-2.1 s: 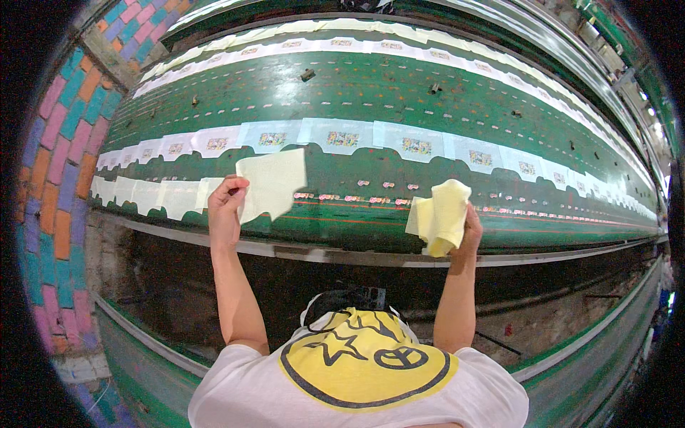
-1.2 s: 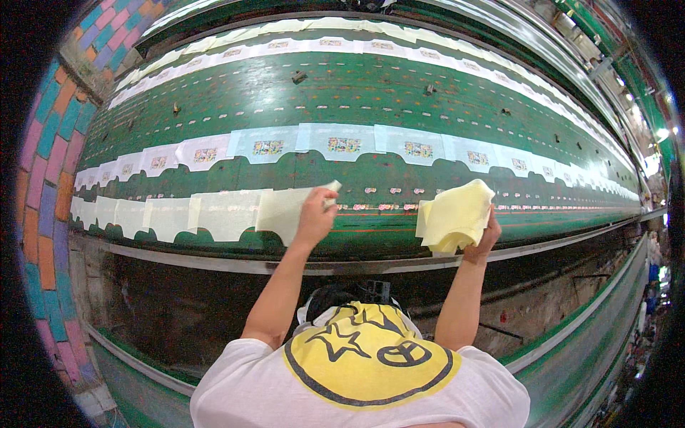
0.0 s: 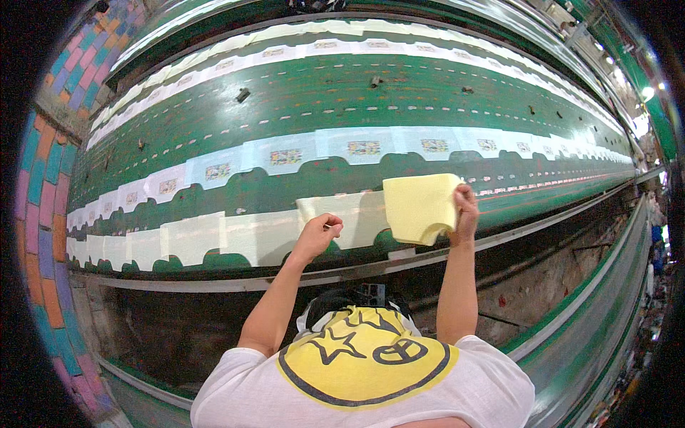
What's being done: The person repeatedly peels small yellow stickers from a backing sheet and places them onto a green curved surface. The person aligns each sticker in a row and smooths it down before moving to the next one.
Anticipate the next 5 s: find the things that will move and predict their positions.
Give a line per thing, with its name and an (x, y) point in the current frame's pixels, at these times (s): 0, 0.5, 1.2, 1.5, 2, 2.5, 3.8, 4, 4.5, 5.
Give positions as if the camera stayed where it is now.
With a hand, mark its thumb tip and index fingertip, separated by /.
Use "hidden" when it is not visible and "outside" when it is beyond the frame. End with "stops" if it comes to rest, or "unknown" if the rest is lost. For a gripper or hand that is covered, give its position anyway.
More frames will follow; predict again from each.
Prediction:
stack of yellow fabric pieces: (421, 208) (485, 215) (468, 225) (465, 216) (497, 199) (512, 202) (517, 205) (515, 205) (521, 199) (512, 203)
pale yellow fabric piece: hidden hidden hidden hidden (430, 191) (394, 208) (429, 216) stops
left hand: (340, 228)/(340, 225) (437, 219)/(432, 218) (451, 221)/(451, 222) (448, 210)/(447, 210) (408, 191)/(402, 182) (433, 196)/(431, 190) (505, 207)/(497, 210) (499, 204)/(494, 208) (451, 206)/(446, 211) (448, 206)/(442, 214)
right hand: (455, 195)/(457, 189) (463, 202)/(462, 199) (469, 219)/(469, 201) (466, 212)/(464, 209) (525, 188)/(523, 183) (528, 190)/(526, 186) (506, 206)/(502, 192) (509, 202)/(507, 187) (529, 189)/(530, 186) (523, 191)/(522, 188)

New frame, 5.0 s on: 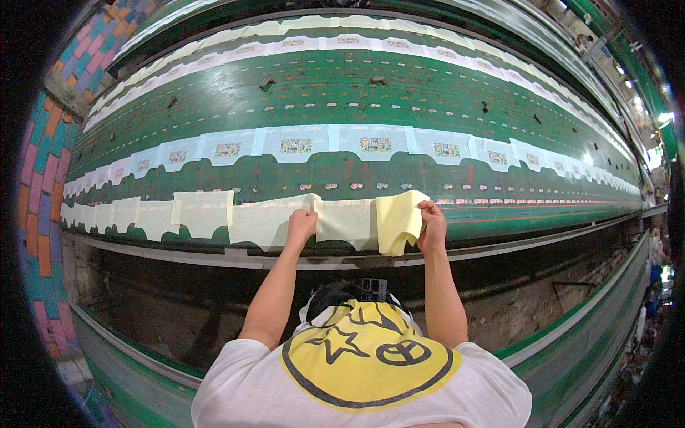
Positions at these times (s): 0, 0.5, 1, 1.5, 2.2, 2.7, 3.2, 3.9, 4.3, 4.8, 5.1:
stack of yellow fabric pieces: (399, 221) (396, 223) (434, 220) (481, 233) (517, 220) (527, 205) (530, 209) (507, 213) (548, 218) (556, 226) (555, 225)
pale yellow fabric piece: hidden hidden hidden hidden (467, 214) (446, 188) (433, 203) stops
pale yellow fabric piece: hidden hidden hidden hidden hidden hidden hidden (475, 206) (491, 209) stops
left hand: (317, 214)/(313, 222) (325, 208)/(317, 213) (441, 219)/(431, 221) (476, 227)/(475, 232) (439, 194)/(438, 197) (443, 183)/(440, 185) (466, 203)/(466, 205) (449, 206)/(450, 207) (524, 213)/(522, 214) (559, 234)/(555, 232) (552, 219)/(552, 221)
right hand: (421, 208)/(419, 204) (415, 211)/(415, 202) (446, 215)/(454, 191) (491, 229)/(488, 226) (543, 205)/(534, 199) (539, 192)/(534, 189) (540, 198)/(535, 193) (504, 208)/(502, 205) (557, 216)/(556, 213) (563, 235)/(562, 227) (563, 222)/(561, 214)

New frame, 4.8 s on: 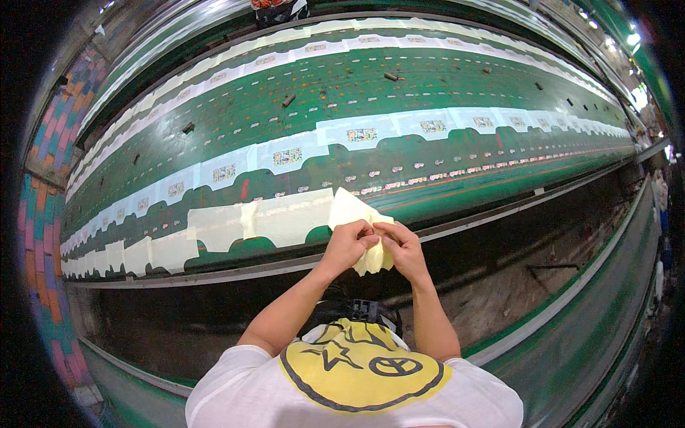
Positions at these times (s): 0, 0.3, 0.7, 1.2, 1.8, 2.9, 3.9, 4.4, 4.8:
stack of yellow fabric pieces: (362, 227) (365, 224) (362, 223) (378, 217) (511, 169) (466, 183) (477, 186) (506, 183) (509, 182)
pale yellow fabric piece: hidden hidden hidden hidden (433, 200) (369, 196) (374, 196) stops
left hand: (376, 238)/(370, 236) (364, 216)/(365, 219) (362, 202)/(360, 206) (380, 192)/(378, 196) (397, 208)/(393, 202) (406, 193)/(405, 180) (488, 185)/(477, 185) (508, 181)/(508, 184) (514, 179)/(509, 182)
right hand: (382, 239)/(377, 226) (377, 217)/(376, 204) (366, 203)/(368, 206) (392, 191)/(390, 194) (505, 148)/(498, 149) (436, 169)/(438, 172) (486, 178)/(480, 176) (515, 180)/(512, 177) (519, 185)/(513, 180)

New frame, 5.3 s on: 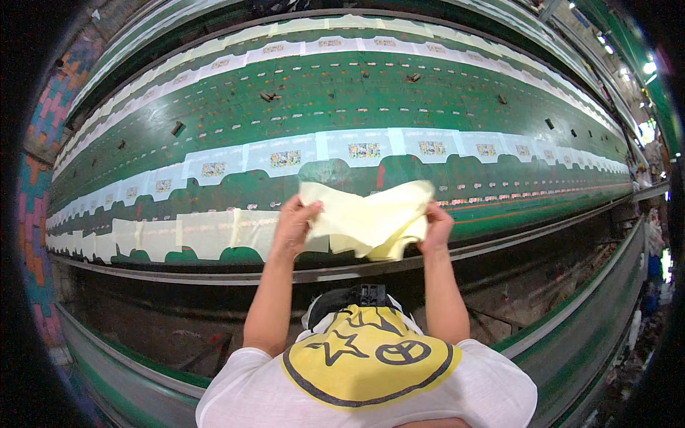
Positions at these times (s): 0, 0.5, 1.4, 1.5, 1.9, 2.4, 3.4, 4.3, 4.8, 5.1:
stack of yellow fabric pieces: (398, 220) (479, 206) (516, 208) (519, 200) (457, 214) (472, 213) (509, 218) (543, 202) (546, 211) (558, 208)
pale yellow fabric piece: (337, 214) (273, 187) (362, 219) stops
pale yellow fabric piece: hidden hidden hidden hidden (413, 216) (431, 220) stops
left hand: (318, 204)/(319, 196) (278, 182)/(280, 179) (403, 206)/(396, 208) (400, 206)/(393, 209) (386, 210)/(385, 213) (455, 221)/(446, 220) (512, 218)/(508, 223) (491, 191)/(490, 193) (512, 202)/(508, 205) (514, 199)/(510, 202)
right hand: (429, 205)/(421, 196) (502, 197)/(496, 185) (542, 194)/(532, 180) (532, 187)/(521, 176) (423, 216)/(421, 213) (468, 216)/(465, 206) (520, 219)/(516, 218) (559, 194)/(547, 186) (565, 204)/(556, 197) (576, 201)/(568, 194)

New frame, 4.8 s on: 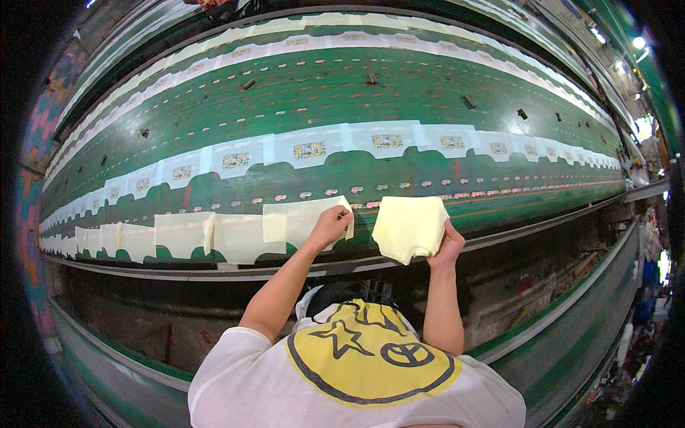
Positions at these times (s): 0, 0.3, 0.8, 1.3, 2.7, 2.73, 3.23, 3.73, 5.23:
stack of yellow fabric pieces: (410, 228) (438, 223) (441, 204) (431, 210) (491, 219) (494, 218) (524, 194) (530, 197) (534, 194)
pale yellow fabric piece: (302, 221) (318, 220) (324, 221) stops
pale yellow fabric piece: hidden hidden hidden (389, 205) (418, 208) stops
pale yellow fabric piece: hidden hidden hidden hidden hidden hidden (454, 194) (460, 191) (485, 194)
left hand: (351, 215)/(348, 218) (365, 209)/(363, 214) (356, 222)/(353, 225) (354, 219)/(353, 223) (489, 213)/(486, 213) (489, 209)/(487, 208) (442, 183)/(446, 179) (486, 191)/(482, 195) (503, 204)/(501, 205)
right hand: (449, 218)/(437, 206) (480, 211)/(466, 200) (427, 191)/(420, 192) (420, 205)/(418, 203) (503, 212)/(499, 212) (506, 209)/(502, 209) (548, 186)/(538, 178) (558, 191)/(549, 182) (532, 190)/(528, 188)

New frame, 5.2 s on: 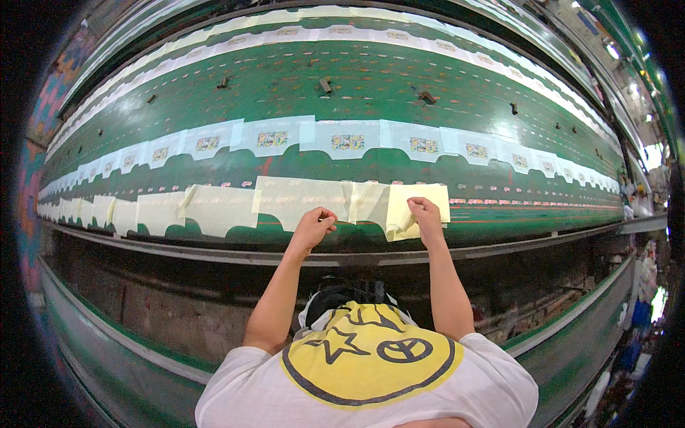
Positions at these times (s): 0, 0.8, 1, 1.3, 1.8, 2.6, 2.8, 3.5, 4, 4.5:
stack of yellow fabric pieces: (415, 211) (435, 213) (450, 219) (467, 227) (469, 230) (485, 210) (507, 206) (549, 217) (555, 200) (528, 213)
pale yellow fabric piece: (369, 202) (398, 210) stops
pale yellow fabric piece: hidden hidden hidden hidden hidden (402, 192) (399, 181) (449, 207) (455, 208) (455, 208)
left hand: (333, 218)/(334, 219) (433, 223)/(425, 222) (452, 228)/(446, 229) (464, 233)/(462, 235) (471, 231)/(469, 234) (393, 174)/(399, 174) (419, 169)/(423, 172) (488, 204)/(483, 206) (488, 214)/(484, 215) (487, 214)/(483, 215)
right hand: (409, 203)/(406, 201) (437, 225)/(440, 210) (457, 230)/(465, 210) (477, 236)/(483, 215) (481, 239)/(475, 237) (513, 198)/(503, 191) (539, 200)/(528, 189) (572, 209)/(566, 201) (559, 190)/(552, 189) (514, 205)/(509, 202)

